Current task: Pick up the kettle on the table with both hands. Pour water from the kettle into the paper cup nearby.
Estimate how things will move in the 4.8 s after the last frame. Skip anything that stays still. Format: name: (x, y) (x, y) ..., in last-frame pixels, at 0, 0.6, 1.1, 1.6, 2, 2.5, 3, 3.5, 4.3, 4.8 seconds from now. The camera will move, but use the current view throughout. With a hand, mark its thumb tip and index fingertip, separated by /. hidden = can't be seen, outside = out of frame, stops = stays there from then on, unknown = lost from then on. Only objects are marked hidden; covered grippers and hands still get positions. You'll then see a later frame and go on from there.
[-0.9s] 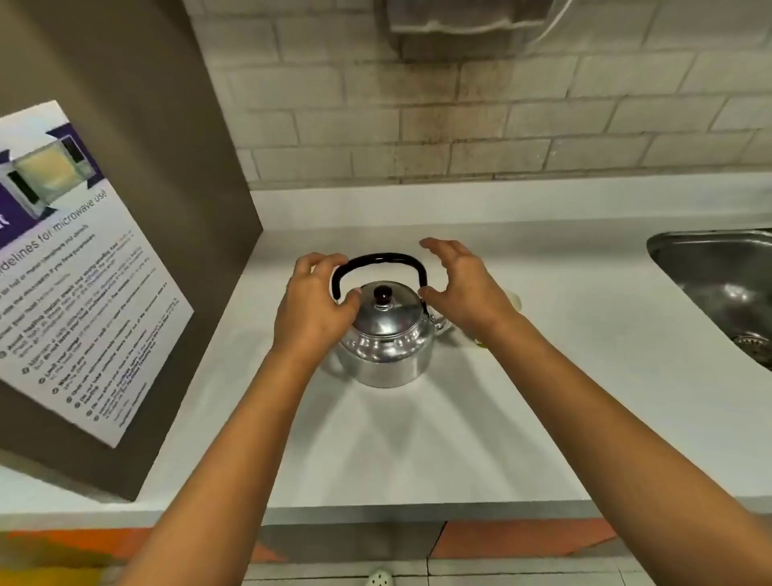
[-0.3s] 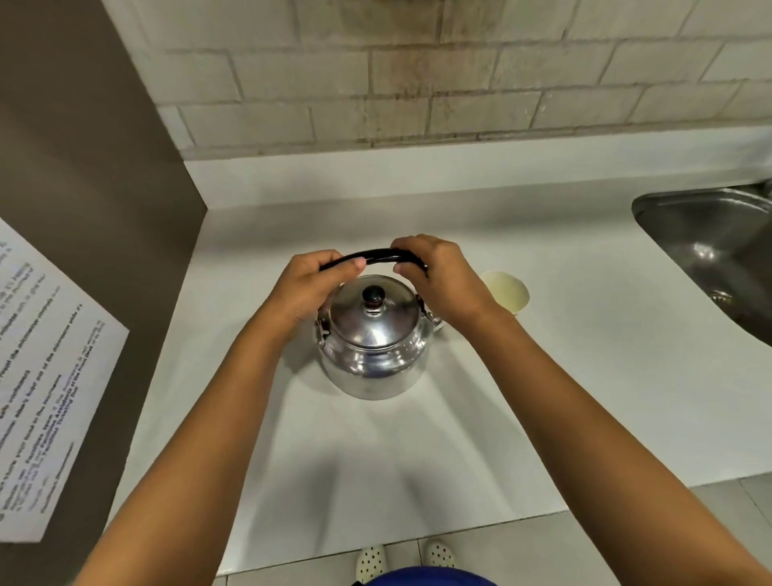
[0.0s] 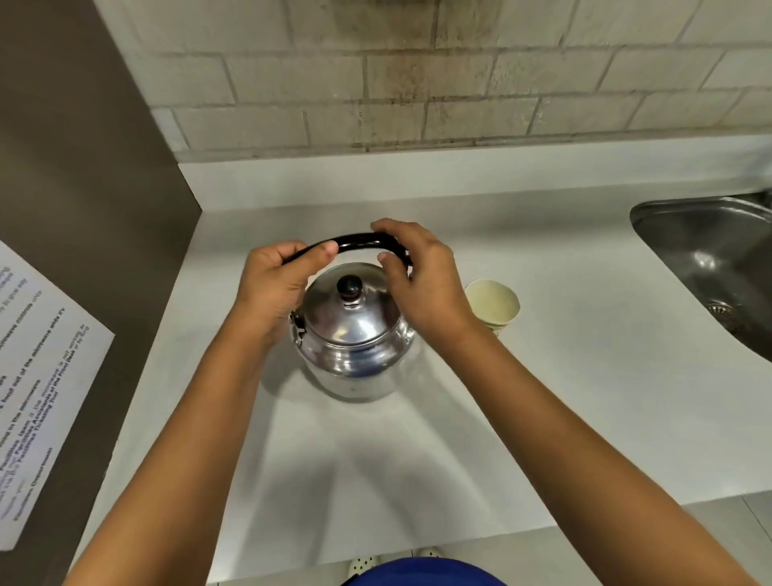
silver metal kettle with black handle: (353, 329) (372, 311) (389, 300) (396, 288) (397, 284) (398, 281) (397, 279) (396, 278) stops
left hand: (330, 245)/(322, 273) (369, 214)/(350, 242) (450, 206)/(415, 227) (484, 200)/(445, 217) (496, 202)/(460, 212) (505, 205)/(459, 214) (507, 203)/(464, 210) (509, 200)/(465, 208) stops
right hand: (383, 265)/(378, 227) (379, 350)/(422, 284) (385, 347)/(429, 285) (389, 339)/(434, 279) (388, 337)/(431, 281) (391, 336)/(431, 282) (388, 332)/(431, 279) (388, 331)/(428, 278) (385, 331)/(424, 276) (382, 329)/(421, 276)

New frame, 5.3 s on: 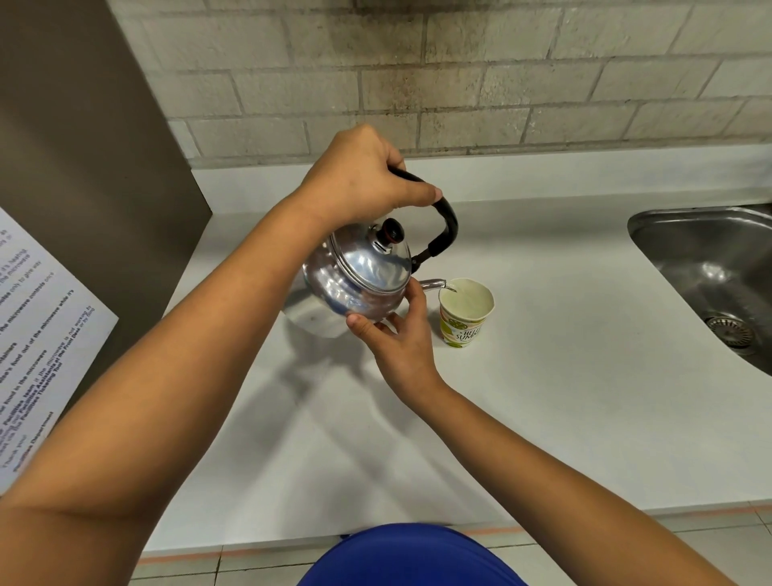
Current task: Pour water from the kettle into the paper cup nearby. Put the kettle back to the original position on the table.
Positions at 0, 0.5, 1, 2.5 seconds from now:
silver metal kettle with black handle: (352, 271) (346, 290) (333, 311) (324, 330)
left hand: (444, 193)/(403, 201) (375, 186)/(342, 208) (327, 208)/(310, 239) (310, 255)/(299, 273)
right hand: (346, 322)/(395, 274) (361, 312)/(414, 268) (366, 223)/(353, 203) (348, 264)/(337, 245)

